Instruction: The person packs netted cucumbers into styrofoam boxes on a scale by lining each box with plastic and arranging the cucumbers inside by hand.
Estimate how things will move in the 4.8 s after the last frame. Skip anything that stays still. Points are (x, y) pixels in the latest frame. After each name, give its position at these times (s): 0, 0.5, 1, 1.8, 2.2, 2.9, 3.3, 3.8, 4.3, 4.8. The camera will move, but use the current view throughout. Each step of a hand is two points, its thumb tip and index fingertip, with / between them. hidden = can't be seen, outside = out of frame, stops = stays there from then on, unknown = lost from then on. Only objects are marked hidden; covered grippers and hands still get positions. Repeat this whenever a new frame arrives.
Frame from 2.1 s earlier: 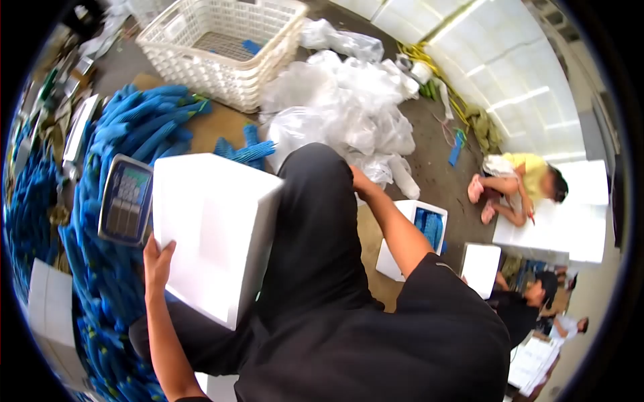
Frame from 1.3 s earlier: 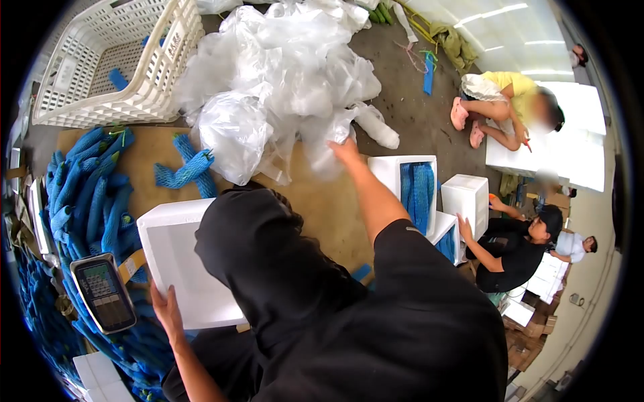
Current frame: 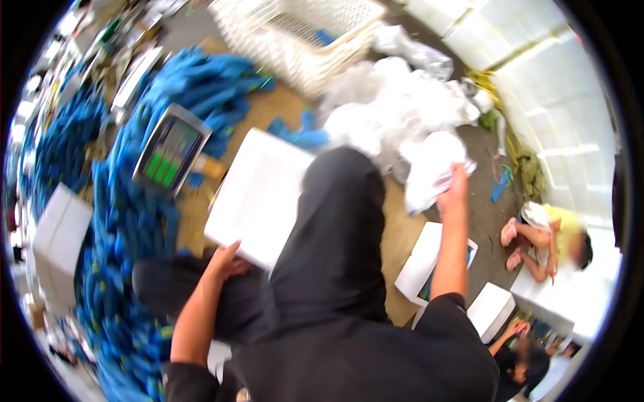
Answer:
white styrofoam box: (260, 199) (264, 199) (260, 197) (258, 197) (253, 199) (276, 187) (253, 194) (258, 190) (255, 199) (255, 199)
crumpled clear plastic bag: (435, 169) (237, 147) (259, 234) (263, 229) (271, 218) stops
white styrofoam box: hidden (193, 361) (193, 361) (193, 361) (193, 361) (193, 361) (193, 361) (188, 364) (183, 383) (225, 398)
left hand: (238, 241)/(239, 246) (236, 238)/(226, 240) (239, 240)/(226, 240) (237, 240)/(226, 244) (233, 245)/(217, 240) (146, 274)/(146, 261) (204, 271)/(208, 269) (201, 317)/(194, 316) (185, 356)/(172, 351) outside
right hand: (451, 162)/(444, 154) (263, 127)/(273, 116) (271, 232)/(281, 213) (274, 228)/(277, 225) (280, 218)/(282, 213) (278, 227)/(290, 222) (259, 230)/(260, 218) (271, 229)/(269, 220) (261, 218)/(257, 209) (264, 220)/(258, 209)

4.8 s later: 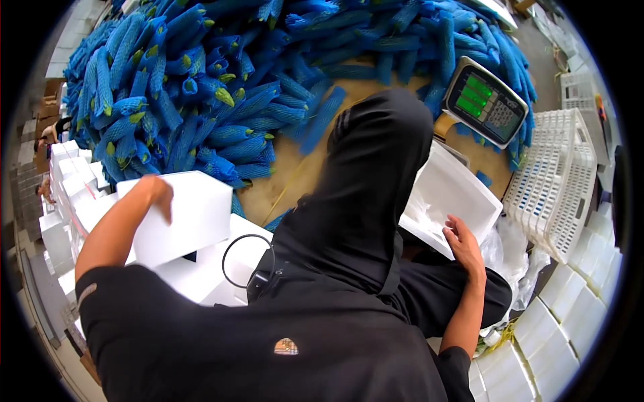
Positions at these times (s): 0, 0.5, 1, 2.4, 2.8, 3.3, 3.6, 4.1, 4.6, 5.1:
white styrofoam box: (451, 201) (451, 201) (451, 201) (451, 201) (451, 201) (440, 198) (425, 194) (390, 173) (400, 163) (400, 163)
white styrofoam box: (179, 216) (170, 225) (184, 219) hidden hidden hidden hidden hidden hidden (197, 216)
digital platform scale: (486, 103) (486, 103) (486, 103) (486, 103) (480, 102) (464, 107) (445, 87) (392, 42) (408, 43) (420, 44)
left hand: (167, 223)/(161, 206) (156, 249)/(141, 237) (181, 211)/(158, 203) (422, 64)/(416, 59) (437, 112)/(442, 105) (444, 120)/(445, 114) (419, 100)/(419, 96) (356, 54)/(365, 50) (401, 76)/(395, 63) (304, 99)/(318, 108)
right hand: (446, 231)/(449, 217) (440, 231)/(445, 217) (439, 233)/(444, 220) (457, 246)/(451, 241) (479, 213)/(472, 214) (462, 172)/(449, 178) (458, 171)/(439, 180) (430, 145)/(411, 154) (442, 146)/(434, 162) (537, 218)/(531, 213)

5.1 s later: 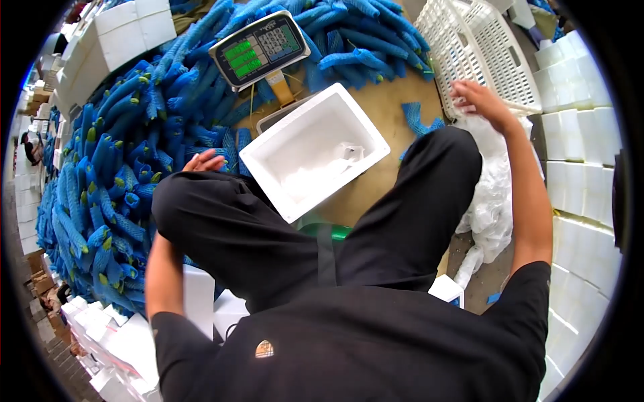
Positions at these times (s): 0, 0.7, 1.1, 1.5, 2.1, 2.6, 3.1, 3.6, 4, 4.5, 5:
green plastic stool: (324, 231) (324, 231) (335, 228) (337, 226) (319, 228) (319, 228) hidden hidden hidden hidden hidden
cucumber in blue netting: (415, 121) (415, 121) (415, 121) (415, 121) (415, 121) (415, 121) (415, 121) (415, 121) (415, 121) (415, 121) (425, 129)
left hand: (195, 155)/(214, 155) (194, 170)/(203, 155) (205, 187)/(210, 181) (194, 171)/(197, 169) (180, 160)/(186, 157) (175, 171)/(188, 163) (170, 148)/(192, 142) (160, 155)/(184, 146) (172, 151)/(194, 142) (171, 144)/(191, 138) unknown
right hand: (456, 87)/(451, 89) (422, 234)/(419, 233) (441, 207)/(438, 208) (424, 58)/(417, 53) (396, 122)/(399, 112) (416, 107)/(418, 106) (445, 137)/(436, 146) (448, 143)/(438, 155) (445, 137)/(430, 148) (423, 141)/(423, 136) (423, 150)/(431, 145)

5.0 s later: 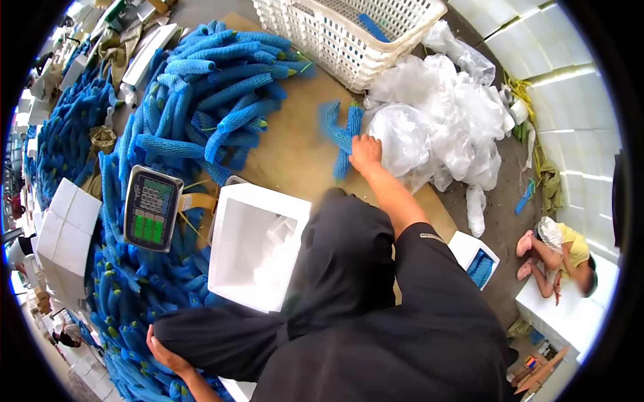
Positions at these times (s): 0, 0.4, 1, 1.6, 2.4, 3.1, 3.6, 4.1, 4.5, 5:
cucumber in blue netting: (340, 134) (328, 125) (240, 273) (246, 240) (228, 271) (228, 271) (228, 271) hidden hidden hidden
cucumber in blue netting: hidden hidden hidden (156, 387) (180, 348) (163, 291) (219, 262) (213, 263) (218, 253) (223, 250)
cucumber in blue netting: hidden hidden hidden hidden hidden hidden hidden (235, 322) (237, 333) (222, 342)
right hand: (353, 154)/(358, 143) (355, 161)/(340, 153) (267, 272)/(258, 251) (259, 230)/(252, 229) (188, 304)/(177, 290) (205, 274)/(206, 251) (236, 249)/(225, 244) (229, 251)/(216, 244) (243, 221)/(237, 219) (242, 231)/(231, 214)

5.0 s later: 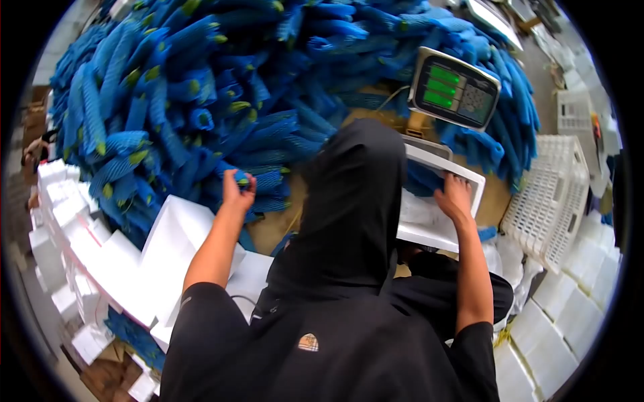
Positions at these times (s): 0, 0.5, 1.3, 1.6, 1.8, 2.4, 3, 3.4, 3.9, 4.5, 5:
white styrofoam box: (179, 249) (179, 249) (179, 249) (179, 249) (179, 249) (179, 249) (179, 249) (179, 249) (179, 249) (165, 275) (161, 336)
cucumber in blue netting: (247, 180) (444, 175) (405, 220) (405, 212) (406, 214) (408, 221) stops
cucumber in blue netting: hidden hidden (228, 197) (228, 197) (229, 196) (234, 182) (230, 177) (264, 171) (464, 166) (432, 205) (432, 202)
left hand: (234, 169)/(239, 174) (368, 285)/(371, 221) (239, 210)/(226, 213) (230, 186)/(233, 199) (242, 189)/(235, 199) (235, 168)/(235, 180) (213, 167)/(222, 170) (259, 181)/(272, 182) (259, 164)/(252, 149) (231, 279)/(221, 258) (245, 325)/(237, 317)
right hand: (439, 192)/(447, 174) (436, 202)/(426, 145) (402, 216)/(402, 199) (401, 217)/(406, 201) (405, 218)/(411, 201) (405, 218)/(408, 204) (411, 192)/(411, 170) (368, 215)/(372, 173) (468, 157)/(460, 148) (407, 200)/(411, 186) (406, 202)/(411, 184)

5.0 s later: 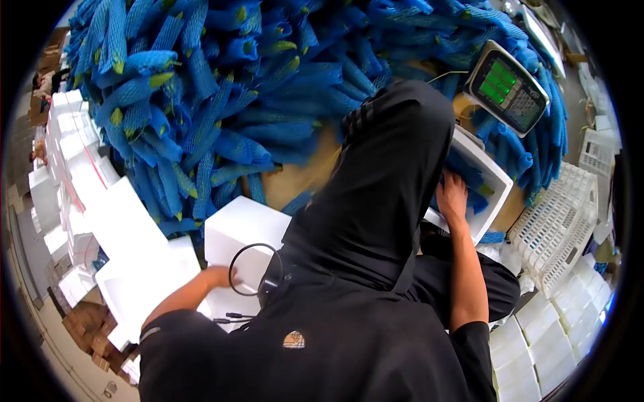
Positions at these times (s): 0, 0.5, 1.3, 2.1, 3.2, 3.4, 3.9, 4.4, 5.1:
white styrofoam box: (151, 286) (151, 259) hidden hidden hidden hidden hidden hidden hidden
cucumber in blue netting: hidden (289, 128) (297, 149) (596, 217) (448, 190) (454, 191) (463, 177) (512, 215) hidden
cucumber in blue netting: hidden (287, 147) (285, 152) hidden (484, 154) (495, 174) (490, 170) (495, 167) (461, 186)
left hand: (243, 283)/(235, 274) (292, 145)/(292, 117) (285, 154)/(299, 136) unknown
right hand: (437, 184)/(445, 168) (450, 200)/(455, 186) (444, 210)/(448, 200) (483, 253)/(551, 165) (443, 198)/(456, 181) (449, 196)/(458, 181) (463, 187)/(466, 178) (501, 188)/(488, 163) (452, 196)/(466, 182)

